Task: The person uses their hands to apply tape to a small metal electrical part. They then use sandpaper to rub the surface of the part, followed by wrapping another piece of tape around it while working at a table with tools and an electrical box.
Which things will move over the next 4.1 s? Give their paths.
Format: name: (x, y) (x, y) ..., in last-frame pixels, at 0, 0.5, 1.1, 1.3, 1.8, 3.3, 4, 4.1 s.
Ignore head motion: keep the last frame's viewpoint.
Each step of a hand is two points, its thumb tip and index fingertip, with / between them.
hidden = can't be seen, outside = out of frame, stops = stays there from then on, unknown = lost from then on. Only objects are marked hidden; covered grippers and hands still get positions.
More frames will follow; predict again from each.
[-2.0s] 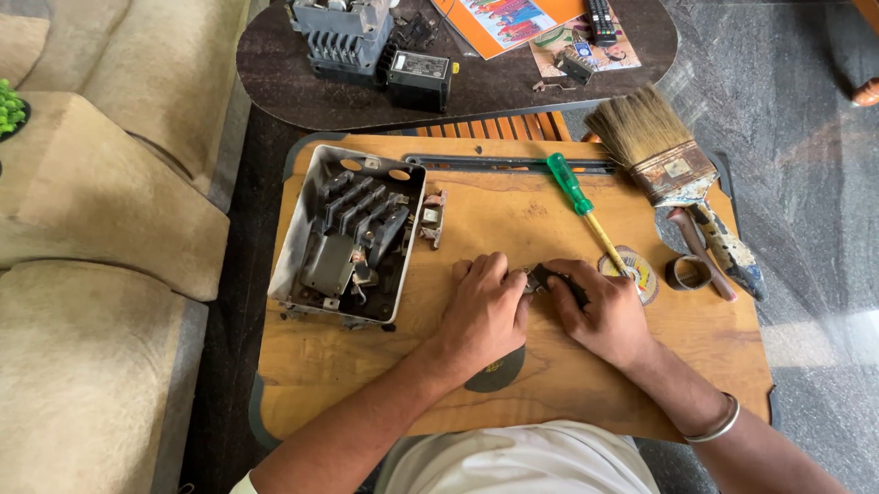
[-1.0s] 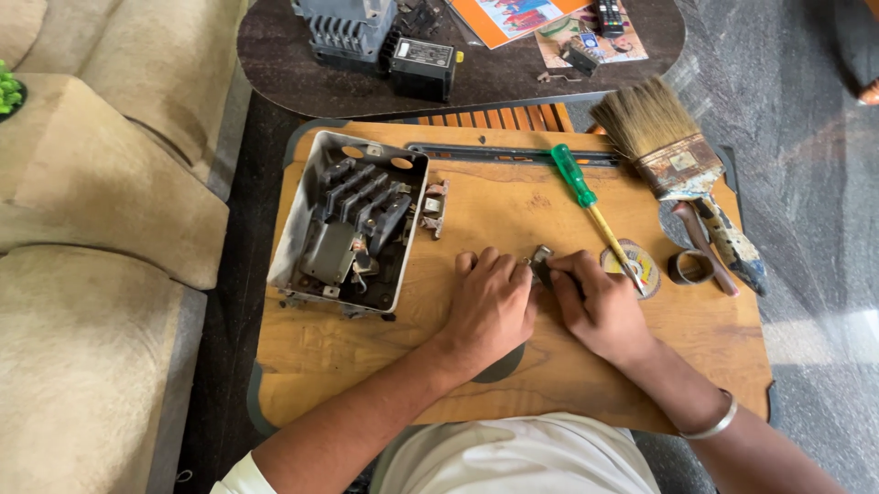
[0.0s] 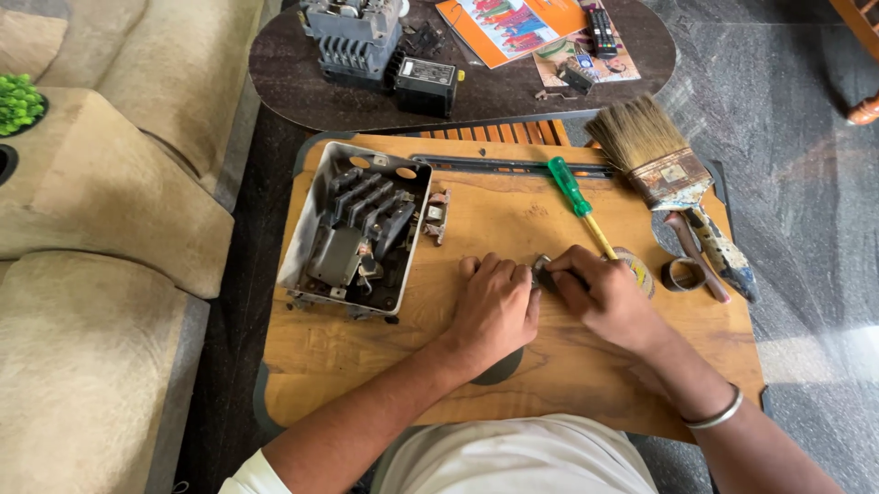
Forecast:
small metal electrical contact part: (538, 272) (539, 270) (541, 266) (540, 262) (540, 259) (569, 247) (580, 232) (581, 232)
small dark abrasive disc fragment: (552, 280) (565, 287) (602, 257) (592, 262) (576, 260) (597, 248) stops
left hand: (535, 296)/(524, 288) (535, 295)/(523, 288) (535, 279)/(517, 281) (532, 276)/(514, 277) (536, 273)/(521, 261) (563, 245)/(560, 235) (558, 234)/(574, 218) (559, 234)/(573, 218)
right hand: (561, 278)/(555, 269) (577, 285)/(567, 276) (617, 258)/(611, 250) (596, 271)/(594, 246) (574, 270)/(578, 242) (610, 250)/(608, 227) (621, 249)/(620, 235) (622, 249)/(622, 236)

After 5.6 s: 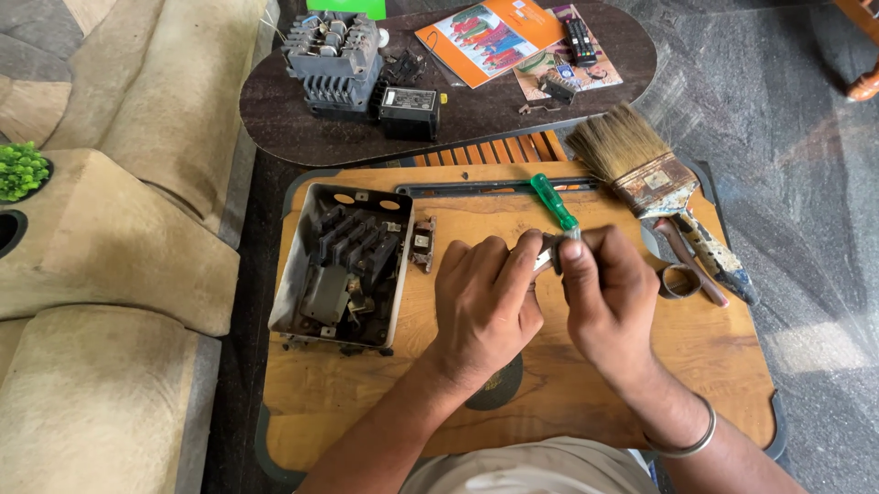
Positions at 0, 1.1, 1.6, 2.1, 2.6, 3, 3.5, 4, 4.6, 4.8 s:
small metal electrical contact part: (543, 257) (538, 260) (545, 258) (556, 251) (538, 263) (523, 248) (533, 259) (529, 262) (538, 251) (531, 262)
small dark abrasive disc fragment: (560, 254) (557, 258) (606, 268) (609, 268) (581, 283) (627, 287) (547, 266) (545, 259) (535, 285) (546, 266)
left hand: (517, 262)/(531, 234) (523, 255)/(530, 232) (532, 258)/(531, 236) (549, 295)/(539, 219) (538, 278)/(539, 243) (519, 255)/(516, 244) (533, 261)/(520, 255) (529, 258)/(523, 254) stops
right hand: (571, 247)/(570, 263) (562, 250)/(563, 277) (614, 246)/(599, 276) (539, 272)/(590, 268) (543, 280)/(559, 254) (635, 293)/(620, 294) (562, 273)/(574, 247) (565, 269)/(575, 271) (556, 289)/(567, 292) (563, 274)/(575, 276)

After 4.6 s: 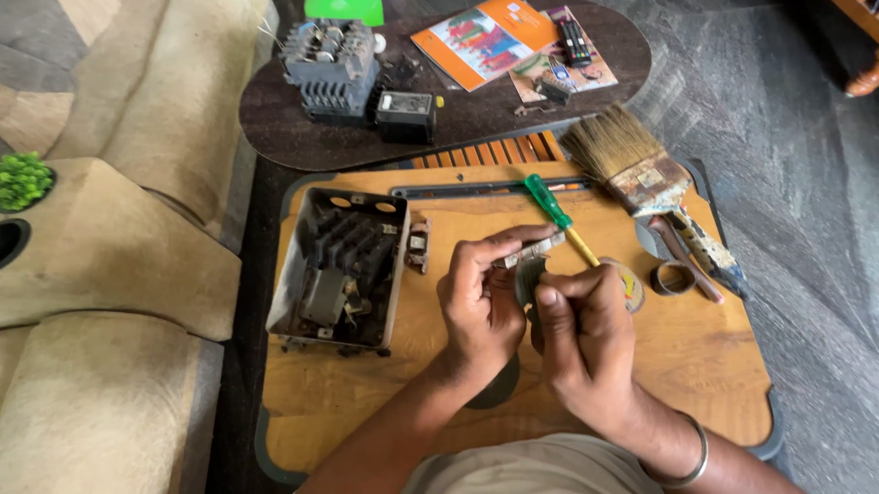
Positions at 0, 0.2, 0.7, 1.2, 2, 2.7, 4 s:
small metal electrical contact part: (533, 250) (526, 261) (526, 263) (539, 253) (534, 269) (534, 241) (547, 251)
small dark abrasive disc fragment: (530, 284) (541, 265) (539, 270) (535, 287) (553, 257) (538, 275) (544, 283)
right hand: (551, 288)/(562, 290) (558, 273)/(570, 274) (560, 280)/(572, 283) (554, 291)/(565, 297) (568, 276)/(581, 284) (559, 283)/(574, 286) (563, 288)/(577, 292)

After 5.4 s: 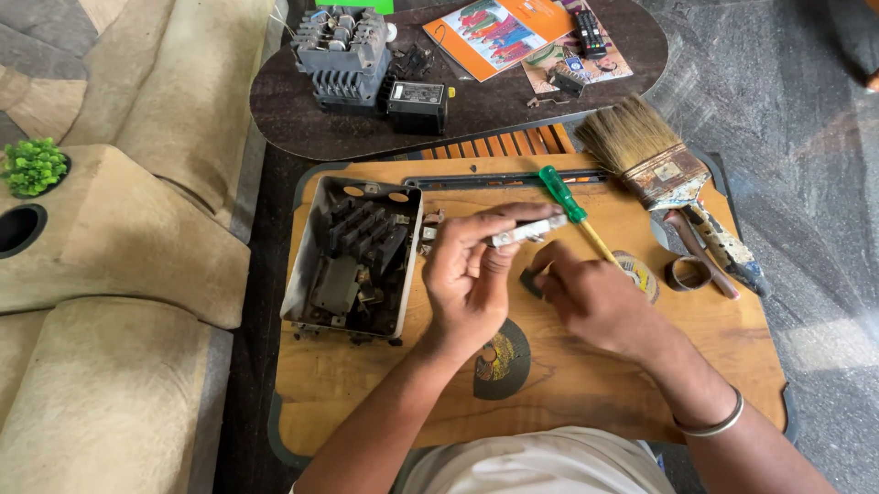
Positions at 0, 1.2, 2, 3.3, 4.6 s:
small metal electrical contact part: (527, 231) (523, 240) (519, 237) (526, 245) (520, 257)
small dark abrasive disc fragment: (534, 281) (528, 318) stops
round sanding disc with yellow label: (630, 279) (630, 279) (608, 292) (616, 313) (549, 247)
green-handled screwdriver: (584, 225) (584, 225) (573, 229) (568, 197) (568, 197)
left hand: (511, 238)/(510, 224) (517, 247)/(523, 227) (513, 244)/(516, 225) (510, 248)/(515, 236) (520, 252)/(520, 242)
right hand: (546, 278)/(547, 263) (629, 324)/(620, 240) (611, 286)/(614, 251) (603, 314)/(609, 256) (558, 188)/(573, 207)

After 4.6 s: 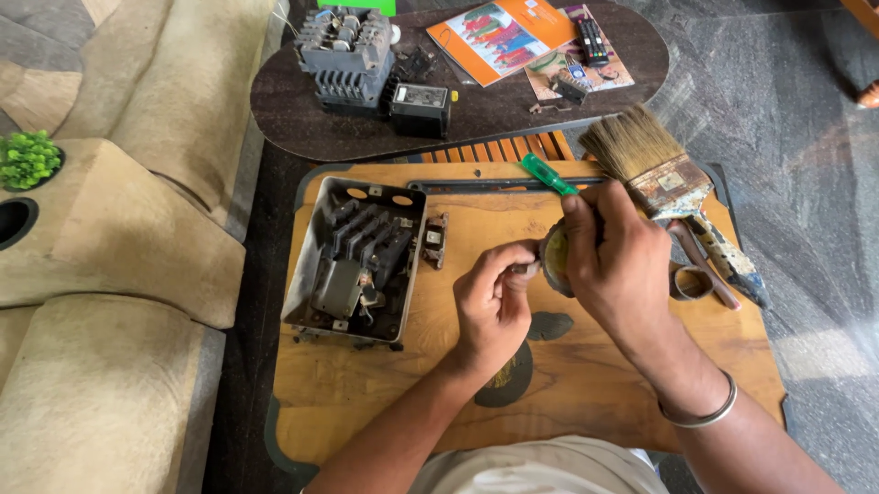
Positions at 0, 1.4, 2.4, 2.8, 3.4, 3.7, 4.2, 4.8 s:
small metal electrical contact part: (529, 268) (530, 266) (541, 265) (537, 267) (522, 275) (529, 276) (546, 293) (556, 291)
round sanding disc with yellow label: (560, 258) (555, 284) (611, 249) (589, 262) (578, 262) (573, 276) (573, 267) (590, 244)
left hand: (528, 262)/(529, 252) (528, 267)/(535, 249) (529, 253)/(524, 232) (528, 251)/(543, 236) (515, 253)/(541, 245) (521, 257)/(547, 253) (536, 268)/(559, 280) (543, 270)/(565, 278)
right hand: (569, 199)/(583, 218) (563, 227)/(579, 249) (614, 262)/(602, 223) (575, 266)/(570, 247) (573, 255)/(578, 228) (558, 255)/(566, 248) (565, 238)/(572, 249) (594, 216)/(591, 229)

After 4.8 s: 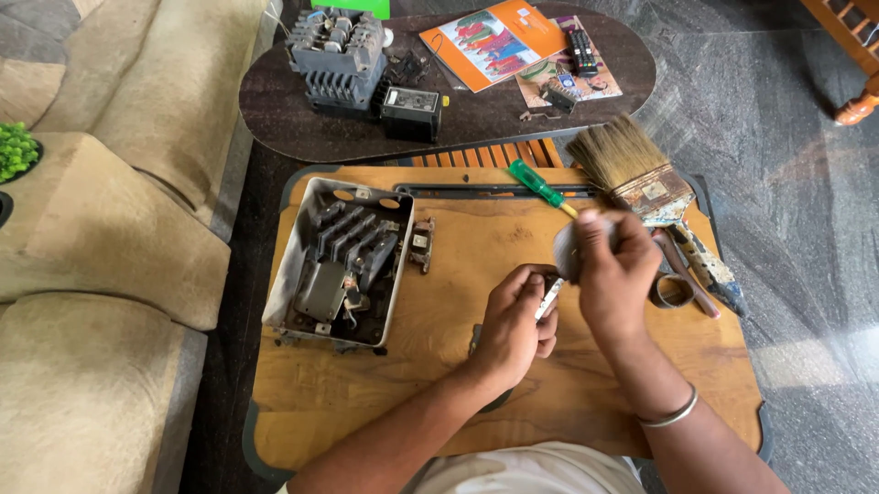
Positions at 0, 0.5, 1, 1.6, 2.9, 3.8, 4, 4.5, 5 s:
small metal electrical contact part: (548, 296) (507, 277) (514, 277) (528, 298) (535, 278) (540, 288) stops
round sanding disc with yellow label: (582, 250) (545, 273) (550, 291) (548, 287) (546, 289) (553, 283) (549, 293) (554, 284) (549, 291)
left hand: (536, 275)/(557, 283) (499, 254)/(522, 257) (510, 254)/(522, 253) (521, 271)/(546, 281) (523, 269)/(544, 269) (533, 279)/(552, 287) stops
right hand: (588, 222)/(584, 234) (556, 281)/(553, 270) (556, 278)/(550, 243) (560, 245)/(559, 254) (564, 227)/(575, 260) (569, 228)/(577, 259) (564, 232)/(575, 266) (573, 225)/(579, 259) (569, 230)/(574, 264)

